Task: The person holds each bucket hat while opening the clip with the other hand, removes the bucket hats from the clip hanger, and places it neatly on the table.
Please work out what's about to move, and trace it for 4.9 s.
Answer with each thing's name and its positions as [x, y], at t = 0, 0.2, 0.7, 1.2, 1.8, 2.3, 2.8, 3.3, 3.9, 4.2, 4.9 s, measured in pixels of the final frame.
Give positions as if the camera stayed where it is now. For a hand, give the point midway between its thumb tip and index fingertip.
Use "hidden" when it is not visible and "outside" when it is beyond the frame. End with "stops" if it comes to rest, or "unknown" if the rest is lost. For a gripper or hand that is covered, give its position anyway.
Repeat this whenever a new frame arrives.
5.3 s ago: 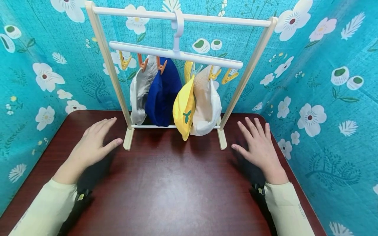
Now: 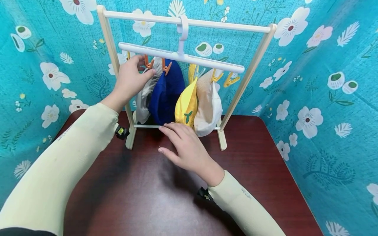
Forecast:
light grey bucket hat: [146, 94] [146, 94] [146, 94] [146, 94] [146, 94] [146, 94] [146, 94] [146, 94] [148, 105] [148, 106] [152, 112]
right hand: [162, 139] [162, 138] [161, 137] [159, 138] [156, 137] [155, 133] [154, 131] [152, 130] [156, 127] [159, 127] [164, 131]

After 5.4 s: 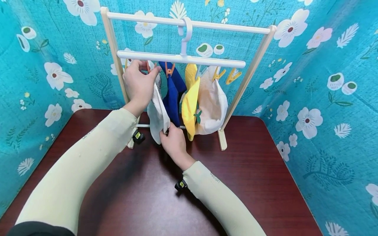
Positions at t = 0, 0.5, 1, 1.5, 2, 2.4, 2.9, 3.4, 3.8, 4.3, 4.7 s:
light grey bucket hat: [158, 110] [156, 112] [156, 115] [157, 117] [158, 118] [159, 118] [160, 119] [162, 122] [163, 123] [163, 125] [163, 126]
right hand: [166, 131] [166, 130] [168, 132] [169, 134] [169, 135] [169, 136] [170, 137] [170, 138] [173, 140] [175, 143] [175, 144]

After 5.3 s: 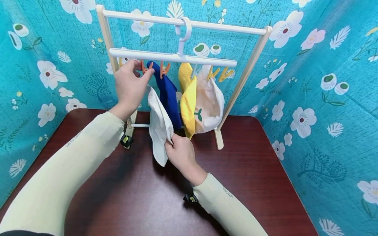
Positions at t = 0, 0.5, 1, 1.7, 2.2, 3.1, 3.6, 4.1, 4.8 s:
light grey bucket hat: [160, 127] [160, 127] [159, 127] [156, 129] [154, 131] [153, 134] [154, 135] [153, 135] [149, 136]
left hand: [152, 67] [149, 69] [144, 76] [136, 91] [132, 102] [128, 120] [127, 124] [129, 128] [127, 128]
right hand: [173, 145] [173, 145] [172, 145] [168, 145] [165, 148] [166, 149] [164, 149] [163, 151] [158, 154]

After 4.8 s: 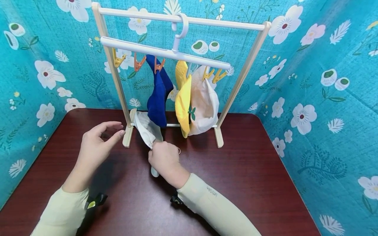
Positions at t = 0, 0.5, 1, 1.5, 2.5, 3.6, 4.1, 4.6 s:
light grey bucket hat: [148, 135] [146, 136] [140, 138] [138, 140] [132, 146] [130, 150] [129, 152] [132, 156]
left hand: [125, 128] [124, 128] [119, 126] [119, 126] [117, 125] [119, 127] stops
right hand: [157, 153] [153, 153] [147, 157] [142, 160] [128, 171] [130, 175] [136, 177] [144, 173]

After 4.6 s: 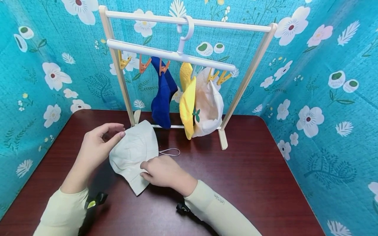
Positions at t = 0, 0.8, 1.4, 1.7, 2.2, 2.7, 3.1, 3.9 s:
left hand: [126, 130] [127, 130] [131, 133] [137, 134] [150, 118] [155, 110] [155, 102] [158, 83]
right hand: [148, 174] [156, 164] [164, 157] [169, 152] [171, 150] stops

